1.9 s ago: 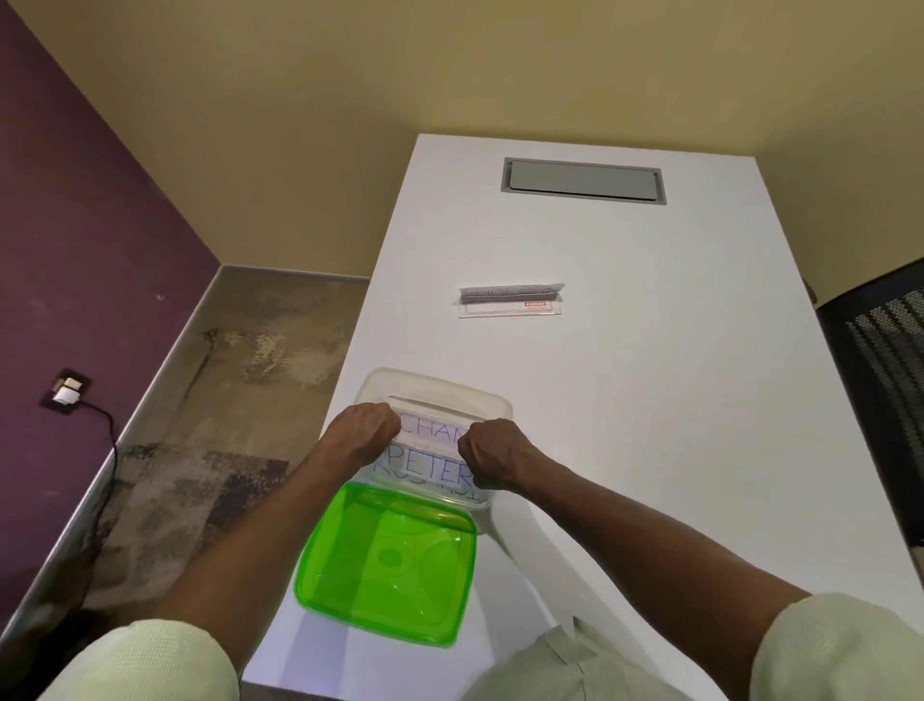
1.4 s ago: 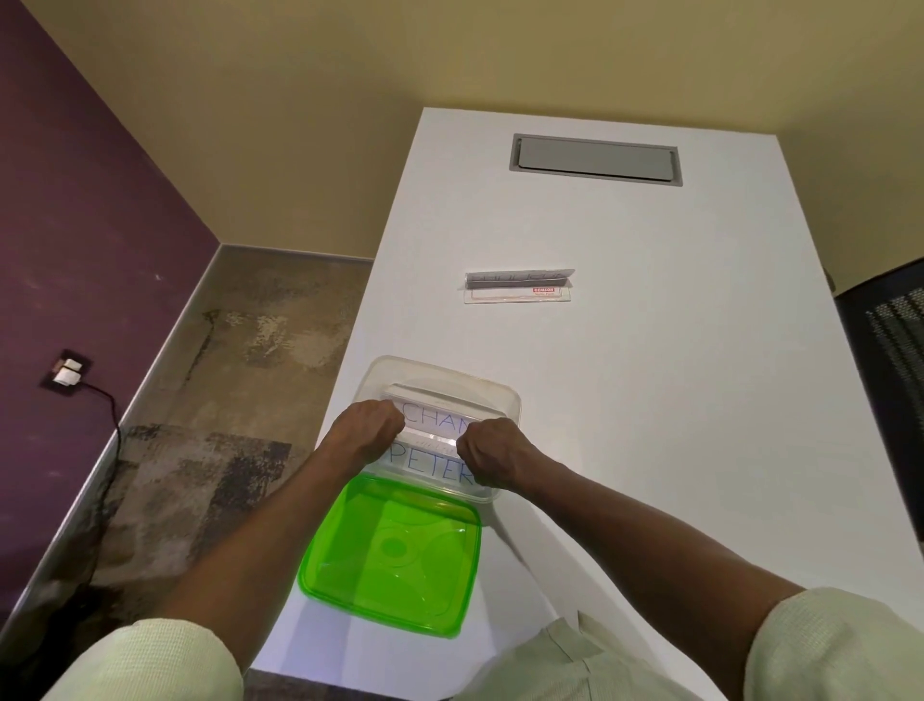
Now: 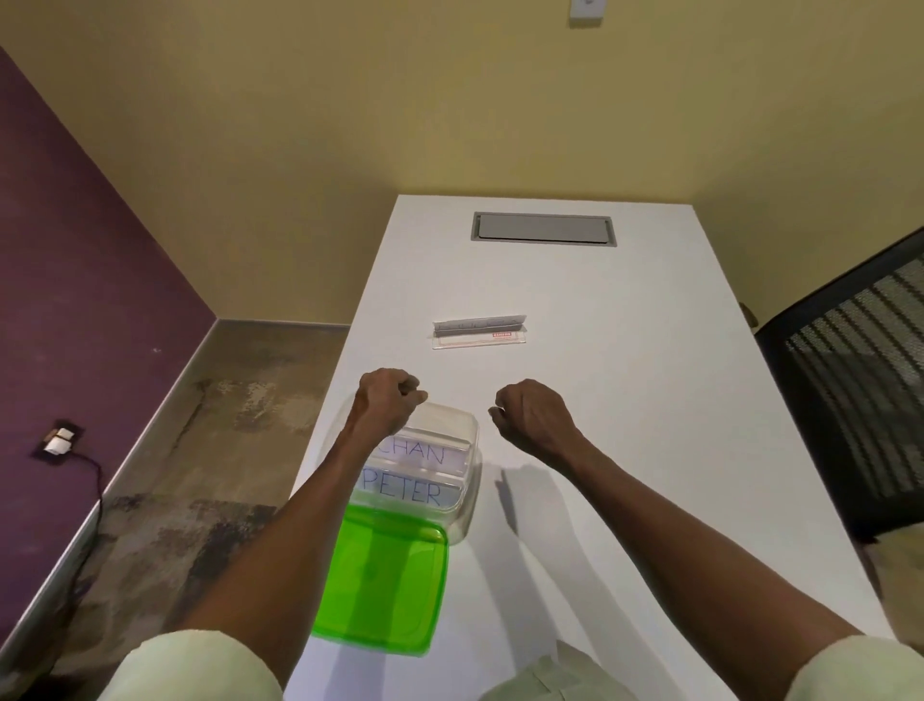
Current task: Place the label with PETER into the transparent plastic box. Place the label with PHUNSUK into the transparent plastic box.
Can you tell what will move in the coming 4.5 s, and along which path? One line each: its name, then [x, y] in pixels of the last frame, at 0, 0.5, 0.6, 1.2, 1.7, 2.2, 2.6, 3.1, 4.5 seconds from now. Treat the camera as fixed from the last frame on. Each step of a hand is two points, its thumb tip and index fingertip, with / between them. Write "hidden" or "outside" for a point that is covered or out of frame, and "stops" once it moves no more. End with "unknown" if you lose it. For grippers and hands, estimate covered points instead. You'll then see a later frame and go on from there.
PHUNSUK name label: [479, 331] [479, 331] [479, 331] [479, 331] [479, 331] [482, 330] [482, 332] [503, 319] [575, 375]
left hand: [424, 393]/[415, 391] [437, 352]/[427, 345] [436, 345]/[428, 339] [416, 316]/[431, 316] [424, 311]/[429, 309] [436, 311]/[433, 318] [438, 327]/[437, 325] [455, 321]/[458, 320] [526, 374]/[528, 376]
right hand: [503, 407]/[517, 418] [564, 378]/[578, 388] [568, 371]/[578, 379] [563, 333]/[566, 332] [553, 311]/[557, 321] [531, 308]/[531, 319] [532, 314]/[530, 321] [559, 322]/[560, 320] [627, 390]/[625, 385]

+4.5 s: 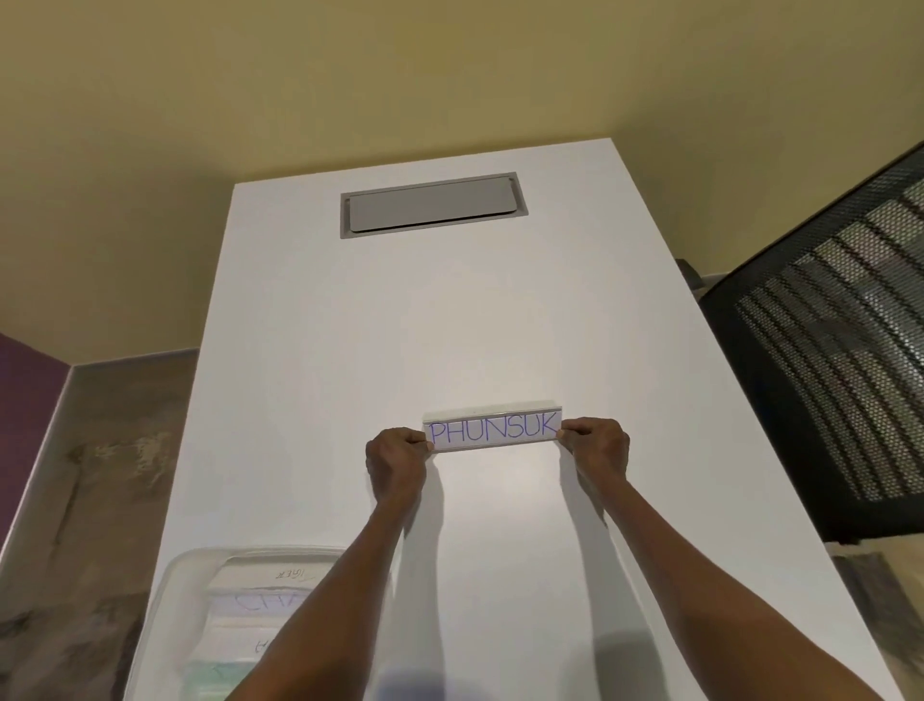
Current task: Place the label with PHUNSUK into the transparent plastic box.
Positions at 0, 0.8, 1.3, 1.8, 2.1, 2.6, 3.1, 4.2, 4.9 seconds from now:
PHUNSUK name label: [494, 428] [492, 429] [494, 427] [493, 429] [492, 430] [481, 432] [439, 463] [226, 654] [253, 639]
left hand: [428, 450]/[431, 451] [402, 432]/[410, 419] [420, 448]/[431, 404] [427, 435]/[434, 420] [427, 431]/[435, 420] [405, 435]/[408, 433] [328, 471]/[350, 435] [120, 631]/[144, 617] [155, 625]/[186, 589]
right hand: [562, 436]/[558, 428] [574, 435]/[575, 407] [568, 425]/[556, 390] [559, 426]/[548, 406] [559, 419]/[547, 405] [564, 426]/[550, 407] [533, 451]/[522, 421] [345, 642]/[353, 639] [348, 627]/[349, 622]

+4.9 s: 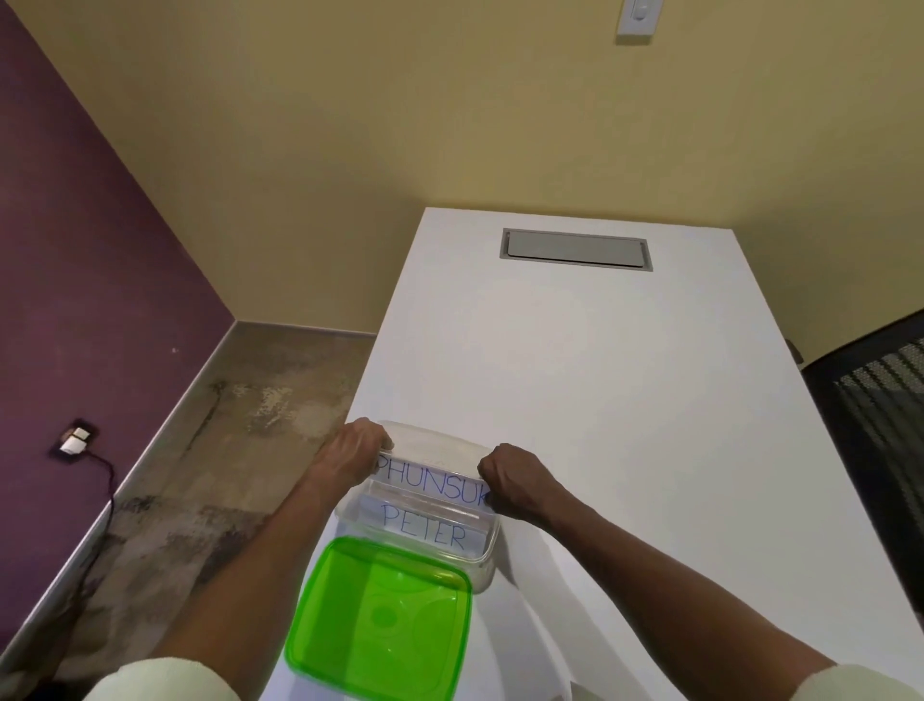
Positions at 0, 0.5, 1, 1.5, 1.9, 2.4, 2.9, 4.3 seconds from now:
PHUNSUK name label: [432, 481] [431, 482] [432, 484] [430, 486] [430, 485] [611, 437] stops
transparent plastic box: [423, 503] [423, 503] [423, 503] [423, 503] [423, 503] [423, 503] [423, 503] [449, 479]
left hand: [368, 453]/[386, 441] [370, 446]/[381, 449] [377, 451]/[382, 456] [383, 450]/[388, 452] [364, 483]/[380, 467] [379, 437]/[378, 452] [343, 432]/[347, 444] [372, 441]/[374, 440]
right hand: [502, 489]/[505, 483] [505, 505]/[498, 501] [492, 487]/[491, 495] [473, 465]/[476, 479] [474, 465]/[473, 477] [487, 467]/[488, 473] [522, 464]/[530, 473] [538, 483]/[534, 503]

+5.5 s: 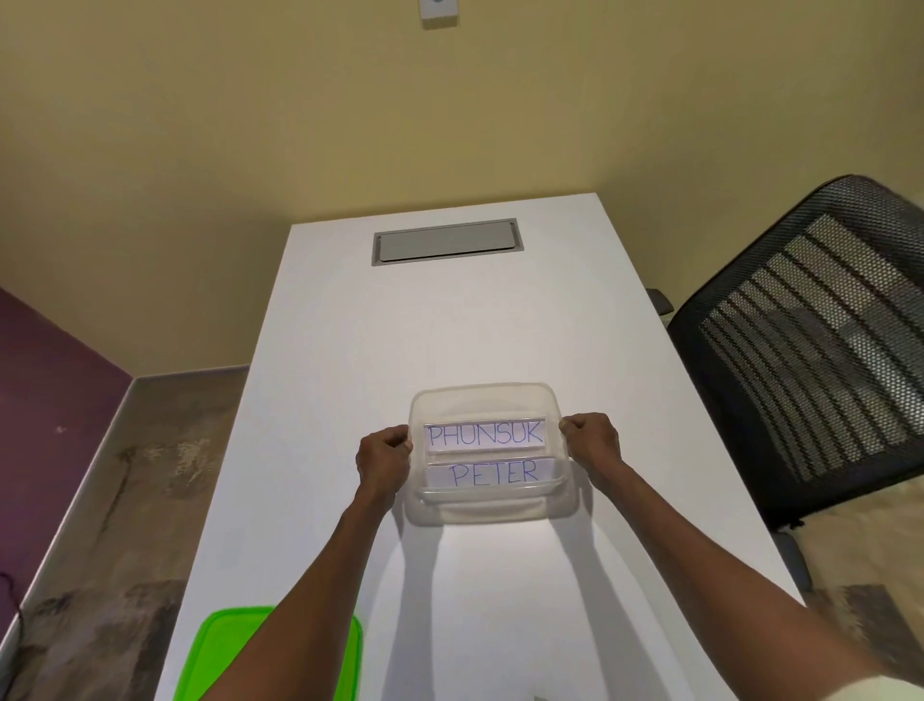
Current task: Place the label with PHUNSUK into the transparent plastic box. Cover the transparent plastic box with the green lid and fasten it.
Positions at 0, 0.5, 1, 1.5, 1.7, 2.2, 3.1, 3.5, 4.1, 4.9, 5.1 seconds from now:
green plastic lid: [267, 659] [267, 659] [267, 659] [267, 659] [267, 659] [267, 659] [277, 683] [282, 682] [307, 596] [453, 462] [472, 454]
left hand: [407, 447]/[421, 434] [409, 446]/[422, 430] [393, 440]/[387, 427] [345, 462]/[351, 446] [318, 483]/[321, 463] [237, 571]/[233, 556] [204, 679]/[174, 662] [207, 683]/[185, 670] [215, 604]/[191, 591] [350, 482]/[333, 466] [388, 477]/[385, 472]
right hand: [568, 429]/[569, 439] [568, 429]/[573, 437] [577, 424]/[564, 431] [555, 420]/[553, 435] [524, 432]/[512, 437] [437, 512]/[429, 521] [368, 663]/[365, 664] [358, 676]/[355, 681] [376, 601]/[387, 567] [539, 477]/[561, 414] [561, 469]/[581, 408]

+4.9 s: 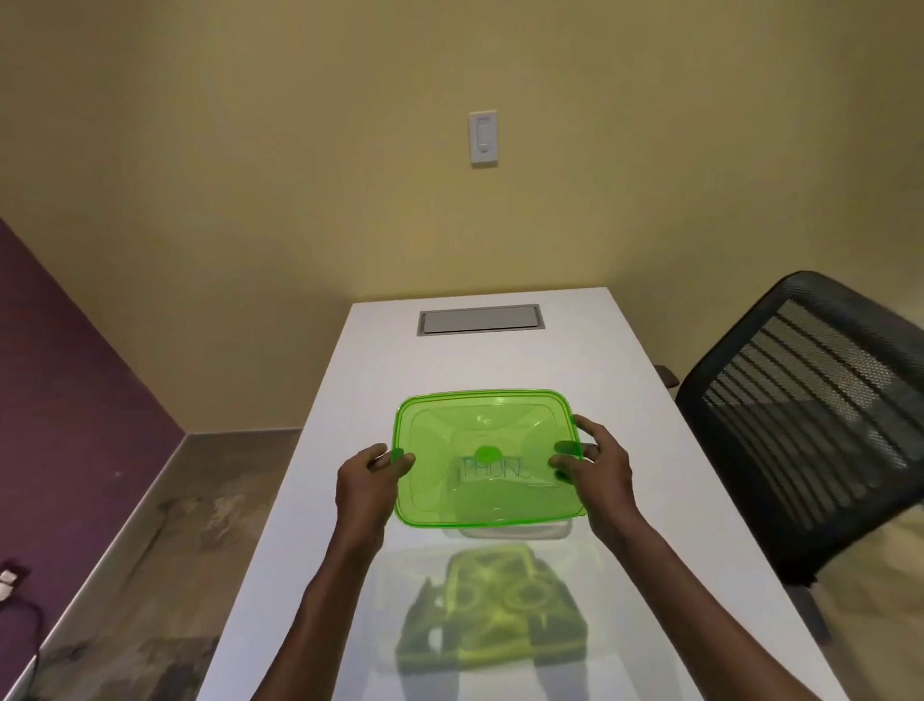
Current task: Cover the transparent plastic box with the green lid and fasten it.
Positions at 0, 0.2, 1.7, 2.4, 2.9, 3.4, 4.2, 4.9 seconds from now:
green plastic lid: [488, 458] [503, 451] [518, 421] [513, 421] [513, 454] [513, 462] stops
left hand: [413, 457]/[400, 447] [441, 454]/[439, 451] [411, 424]/[411, 413] [440, 437]/[438, 426] [445, 472]/[441, 455] [450, 485]/[461, 476] [457, 492]/[463, 497] [461, 493]/[450, 492]
right hand: [556, 466]/[572, 419] [573, 460]/[588, 415] [595, 416]/[582, 403] [582, 449]/[594, 412] [573, 477]/[576, 451] [567, 484]/[574, 467] [569, 494]/[584, 483] [569, 493]/[579, 490]

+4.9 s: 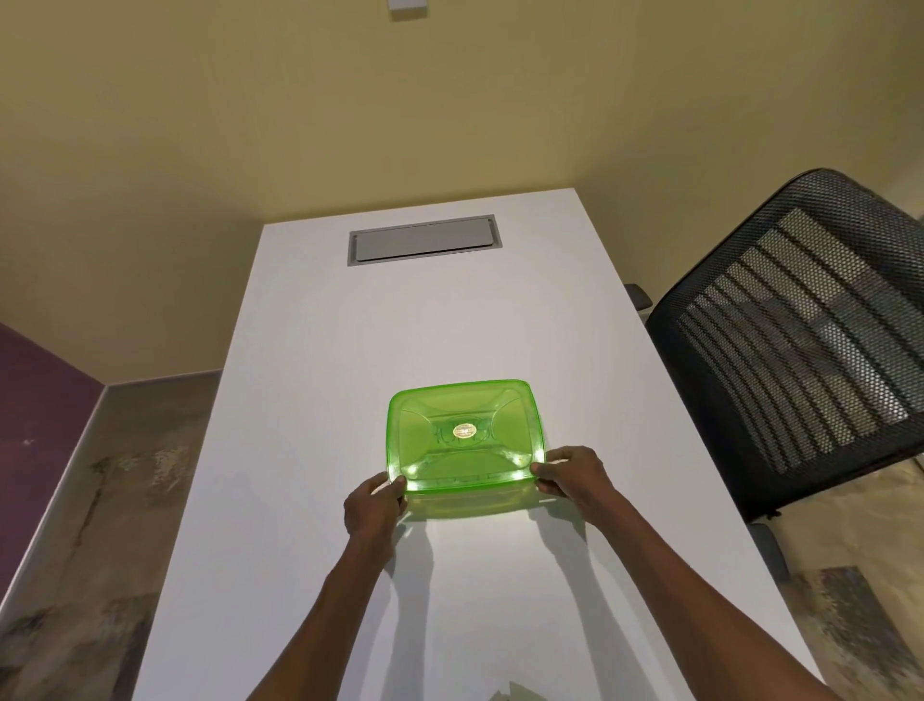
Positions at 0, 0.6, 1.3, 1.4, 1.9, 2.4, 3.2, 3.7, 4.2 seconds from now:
left hand: [405, 481]/[393, 477] [390, 460]/[399, 474] [474, 419]/[441, 385] [493, 419]/[462, 383] [512, 434]/[485, 394] [512, 434]/[485, 394] [390, 402]/[380, 406] [384, 395]/[397, 408] [386, 395]/[402, 416]
right hand: [531, 472]/[543, 466] [533, 441]/[543, 467] [527, 390]/[537, 395] [524, 384]/[534, 388] [518, 381]/[533, 395] [517, 384]/[531, 393] [423, 378]/[430, 372] [395, 390]/[415, 400] [398, 391]/[415, 394]

